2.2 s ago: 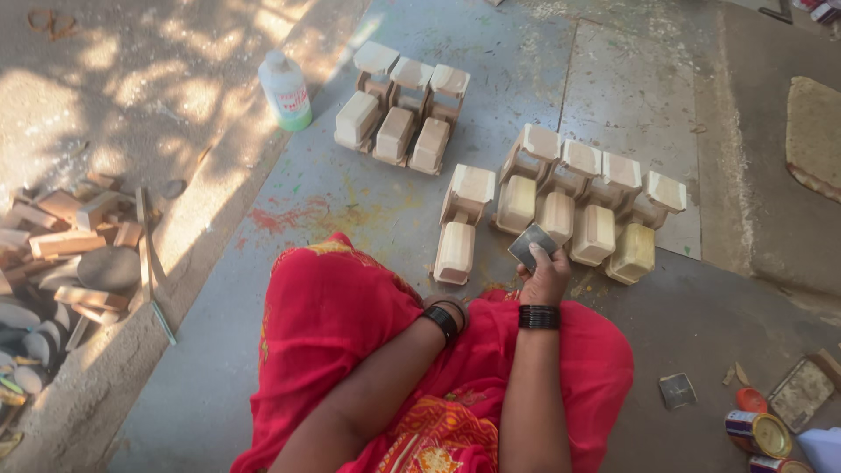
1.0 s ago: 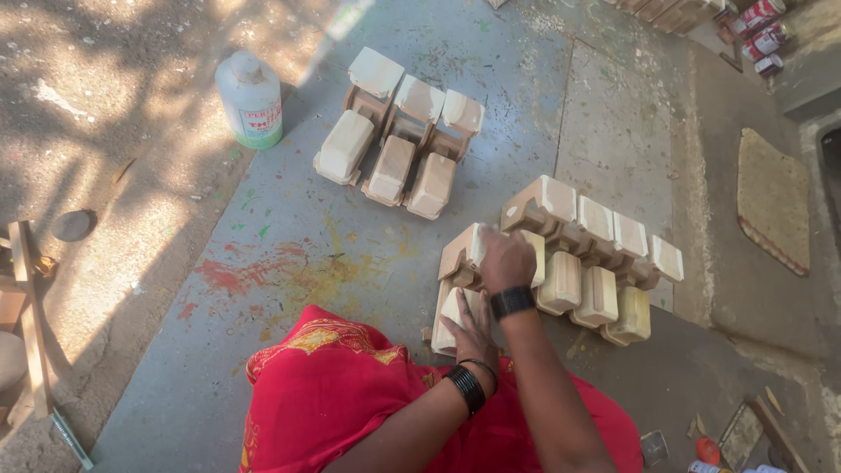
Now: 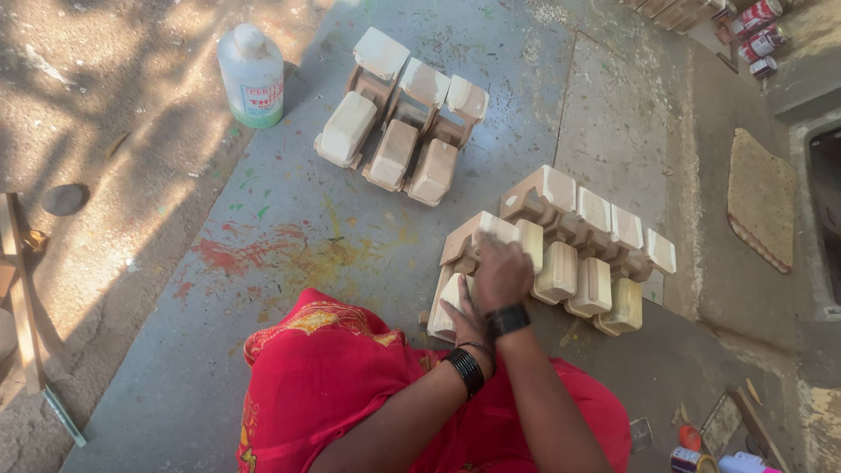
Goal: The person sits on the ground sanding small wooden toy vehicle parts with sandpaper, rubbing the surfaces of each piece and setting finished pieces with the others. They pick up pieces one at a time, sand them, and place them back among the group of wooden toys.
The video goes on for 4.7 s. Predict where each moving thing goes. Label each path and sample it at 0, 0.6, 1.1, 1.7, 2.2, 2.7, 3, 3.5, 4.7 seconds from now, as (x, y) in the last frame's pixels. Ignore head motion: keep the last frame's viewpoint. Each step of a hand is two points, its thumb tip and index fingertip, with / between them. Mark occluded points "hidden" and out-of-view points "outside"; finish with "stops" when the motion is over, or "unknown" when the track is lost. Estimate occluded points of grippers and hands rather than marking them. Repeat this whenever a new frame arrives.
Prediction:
unpainted wooden toy truck: (463, 269) (471, 271) (468, 268) (437, 264) (440, 265) (447, 265) (440, 265) (439, 264) (466, 303)
dark grey sandpaper piece: (484, 242) (469, 265) (458, 285) hidden hidden hidden hidden hidden (503, 289)
left hand: (487, 330)/(485, 300) (453, 275)/(446, 279) (451, 275)/(440, 274) (435, 274)/(419, 251) (431, 263)/(426, 257) (437, 265)/(428, 258) (432, 267)/(422, 259) (432, 263)/(421, 258) (457, 317)/(452, 267)
right hand: (496, 246)/(489, 228) (472, 322)/(464, 297) (475, 306)/(467, 282) (456, 326)/(453, 311) (441, 316)/(441, 291) (457, 307)/(456, 285) (459, 301)/(457, 278) (458, 299)/(459, 278) (499, 285)/(494, 272)

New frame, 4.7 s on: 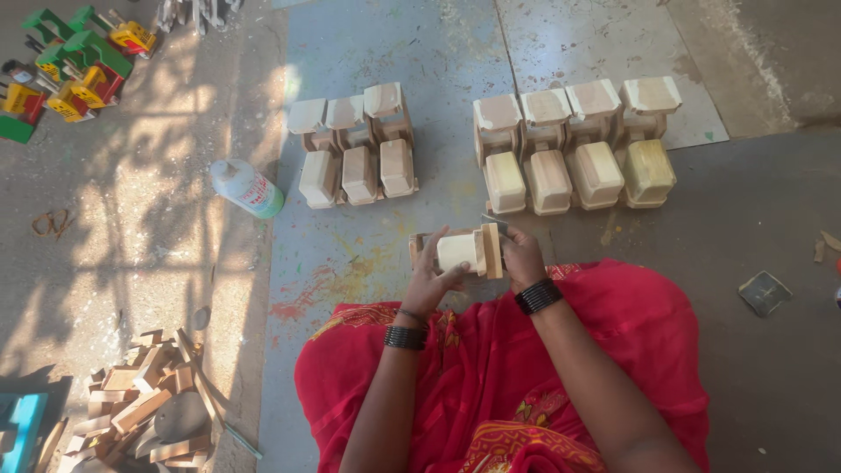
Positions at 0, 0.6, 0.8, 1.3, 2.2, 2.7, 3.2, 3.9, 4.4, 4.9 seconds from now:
unpainted wooden toy truck: (460, 252) (459, 233) (459, 225) (460, 225) (464, 223) (466, 223) (469, 224) (454, 221) (458, 223) (458, 232)
dark grey sandpaper piece: (495, 223) (474, 209) (469, 204) (475, 215) (470, 201) (483, 228) (473, 196) (459, 203) (501, 231) (469, 229)
left hand: (466, 268)/(448, 229) (477, 243)/(456, 213) (476, 240)/(457, 209) (478, 238)/(461, 206) (485, 236)/(466, 205) (483, 239)/(464, 206) (484, 237)/(468, 205) (469, 230)/(434, 209) (467, 232)/(434, 203) (472, 237)/(464, 210)
right hand: (488, 222)/(480, 214) (481, 232)/(473, 210) (485, 231)/(475, 210) (484, 230)/(476, 211) (490, 227)/(477, 207) (497, 229)/(481, 211) (487, 221)/(472, 202) (470, 222)/(462, 201) (512, 235)/(510, 222) (474, 234)/(464, 217)

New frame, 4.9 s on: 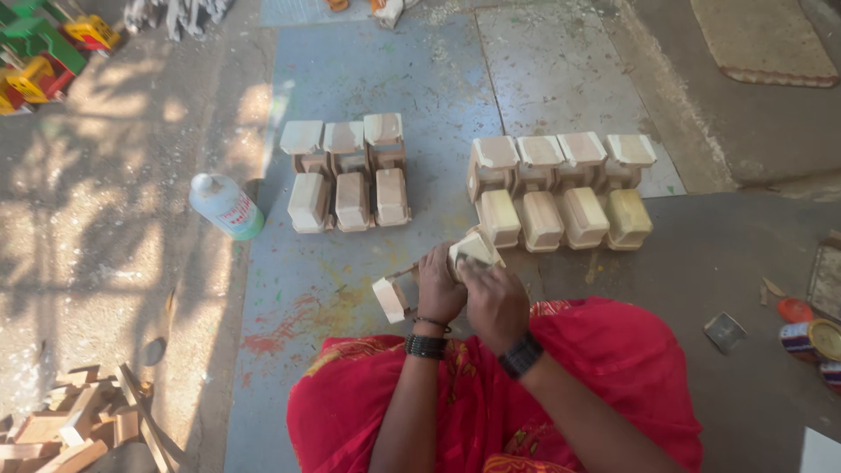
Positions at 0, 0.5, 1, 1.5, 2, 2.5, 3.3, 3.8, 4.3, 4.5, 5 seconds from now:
unpainted wooden toy truck: (453, 265) (432, 259) (439, 254) (446, 252) (446, 244) (463, 254) (472, 256) (474, 257) (475, 255) (473, 258) (462, 245)
dark grey sandpaper piece: (470, 263) (503, 307) (488, 286) (455, 281) (509, 235) (452, 219) (458, 218) (471, 222) (477, 219) (468, 198) (469, 262)
left hand: (467, 271)/(461, 244) (482, 296)/(489, 281) (488, 294)/(442, 247) (444, 325)/(435, 310) (486, 287)/(474, 259) (518, 284)/(505, 261) (525, 284)/(506, 257) (523, 289)/(510, 268) (520, 287)/(505, 265) (520, 287)/(503, 267) (378, 241)/(376, 234)
right hand: (475, 269)/(466, 251) (499, 301)/(498, 291) (492, 293)/(482, 283) (460, 300)/(450, 280) (500, 244)/(488, 239) (463, 227)/(451, 213) (471, 218)/(460, 210) (475, 220)/(463, 212) (486, 229)/(468, 219) (482, 218)/(467, 209) (481, 286)/(468, 277)

